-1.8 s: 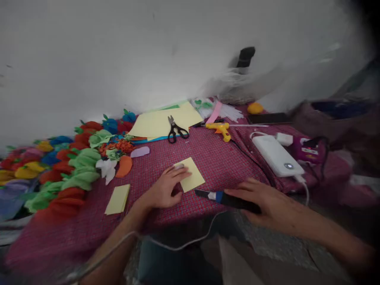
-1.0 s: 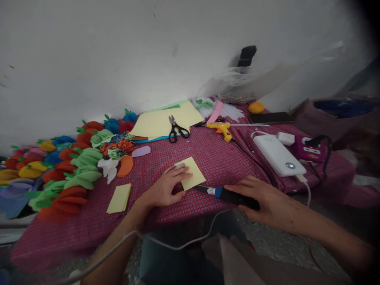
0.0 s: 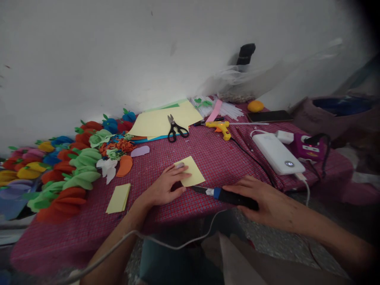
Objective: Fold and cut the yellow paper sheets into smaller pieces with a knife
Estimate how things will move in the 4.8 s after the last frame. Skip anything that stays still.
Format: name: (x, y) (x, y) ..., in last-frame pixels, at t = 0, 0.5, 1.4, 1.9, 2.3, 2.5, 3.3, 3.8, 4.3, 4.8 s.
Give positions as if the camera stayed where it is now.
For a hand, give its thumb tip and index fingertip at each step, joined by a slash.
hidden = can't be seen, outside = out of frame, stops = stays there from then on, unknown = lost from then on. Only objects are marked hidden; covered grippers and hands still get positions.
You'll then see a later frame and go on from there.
black and blue utility knife: (229, 197) (228, 197) (228, 198) (228, 196) (227, 199) (227, 199) (224, 199) (223, 200) (222, 200) (221, 196)
left hand: (185, 190)/(193, 176) (186, 191)/(192, 176) (184, 187)/(194, 176) (181, 190)/(193, 176) (183, 188)/(192, 176) (183, 188)/(193, 176) (183, 188)/(193, 176) (183, 187)/(193, 176) (186, 187)/(192, 176) (185, 185)/(187, 185)
right hand: (241, 206)/(222, 188) (241, 205)/(222, 188) (242, 207)/(223, 190) (241, 205)/(222, 188) (241, 208)/(221, 191) (242, 209)/(221, 191) (237, 207)/(219, 191) (237, 208)/(218, 192) (236, 209)/(217, 192) (233, 205)/(215, 188)

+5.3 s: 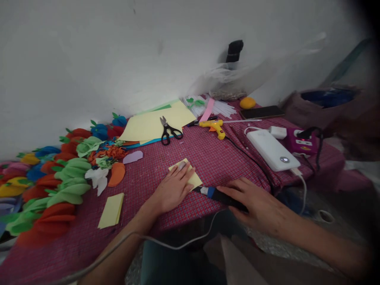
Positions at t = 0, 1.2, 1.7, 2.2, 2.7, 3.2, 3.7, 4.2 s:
black and blue utility knife: (221, 197) (218, 186) (224, 186) (220, 183) (221, 182) (219, 179) (212, 176) (216, 174)
right hand: (235, 205)/(217, 189) (230, 195)/(216, 180) (234, 193)/(219, 178) (231, 191)/(216, 177) (232, 189)/(218, 175) (228, 185)/(215, 172) (221, 182)/(209, 170) (224, 180)/(213, 168)

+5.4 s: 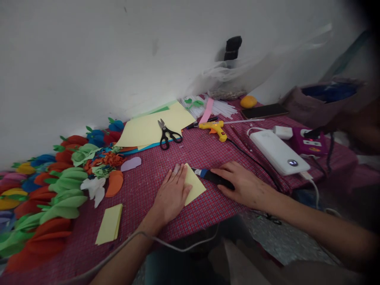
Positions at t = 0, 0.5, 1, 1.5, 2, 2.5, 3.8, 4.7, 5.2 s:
black and blue utility knife: (213, 177) (214, 176) (211, 174) (216, 163) (211, 149) stops
small yellow paper piece: hidden (190, 184) (190, 184) (190, 184) (185, 186) (179, 181) (157, 142) (160, 166) (160, 171)
right hand: (221, 184)/(210, 171) (222, 183)/(213, 170) (220, 181)/(210, 168) (224, 171)/(216, 158) (208, 176)/(199, 168) (198, 186)/(197, 188) (174, 145)/(169, 143) (164, 163)/(170, 168) (170, 164)/(163, 164)

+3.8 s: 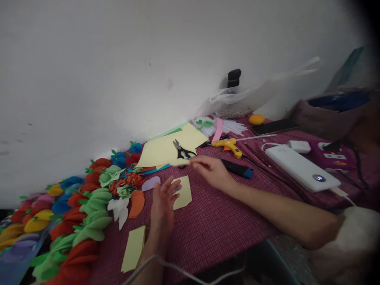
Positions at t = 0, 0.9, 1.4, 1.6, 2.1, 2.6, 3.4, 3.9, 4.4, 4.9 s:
small yellow paper piece: (180, 162) (184, 185) (185, 189) (186, 190) (185, 195) (185, 194) (184, 194) (184, 194) (186, 202) (186, 204)
left hand: (159, 182)/(174, 178) (183, 189)/(184, 185) (178, 191)/(178, 186) (177, 191)/(178, 184) (183, 189)/(177, 180) (182, 188)/(179, 184) (179, 186)/(178, 184) (181, 187)/(179, 184) (188, 193)/(187, 194) (187, 192)/(186, 195)
right hand: (196, 164)/(190, 163) (187, 181)/(193, 187) (193, 182)/(187, 183) (194, 183)/(187, 184) (192, 186)/(186, 190) (187, 188)/(182, 180) (188, 188)/(183, 178) (188, 191)/(183, 179) (188, 198)/(179, 182) (188, 198)/(180, 182)

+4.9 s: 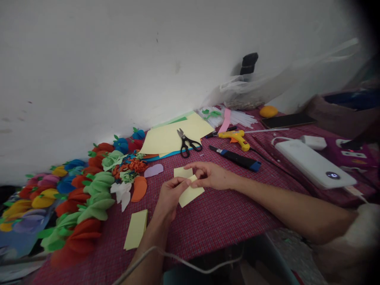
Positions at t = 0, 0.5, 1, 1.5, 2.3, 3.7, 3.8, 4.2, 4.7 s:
small yellow paper piece: (191, 192) (192, 192) (193, 193) (200, 170) (191, 187) (201, 186) (199, 191) (194, 191) (197, 193)
left hand: (192, 181)/(190, 184) (193, 182)/(193, 186) (193, 182)/(193, 186) (173, 174)/(174, 178) (188, 179)/(187, 186) (181, 174)/(183, 174) (193, 180)/(194, 182) (189, 181)/(187, 190) (195, 184)/(195, 190)
right hand: (193, 186)/(184, 170) (191, 179)/(193, 181) (192, 179)/(194, 182) (200, 160)/(203, 164) (200, 159)/(204, 164) (199, 173)/(201, 175) (197, 180)/(199, 181) (200, 174)/(202, 176) (195, 182)/(197, 182)

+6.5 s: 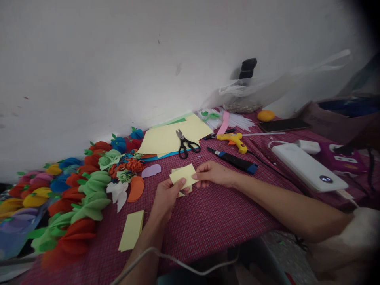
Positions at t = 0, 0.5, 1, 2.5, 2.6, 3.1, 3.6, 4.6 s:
small yellow paper piece: (184, 177) (184, 178) (193, 192) (192, 195) (193, 196) (189, 204) (129, 224) (132, 230)
left hand: (189, 179)/(188, 179) (188, 179)/(188, 178) (190, 181)/(189, 187) (191, 183)/(192, 188) (192, 185)/(194, 190) (176, 197)/(177, 206) (114, 231)/(117, 242) (134, 236)/(123, 216)
right hand: (192, 177)/(198, 183) (194, 183)/(198, 185) (193, 179)/(196, 182) (191, 182)/(196, 185) (191, 185)/(196, 186) (193, 188)/(197, 190) (192, 181)/(196, 183) (193, 183)/(192, 185)

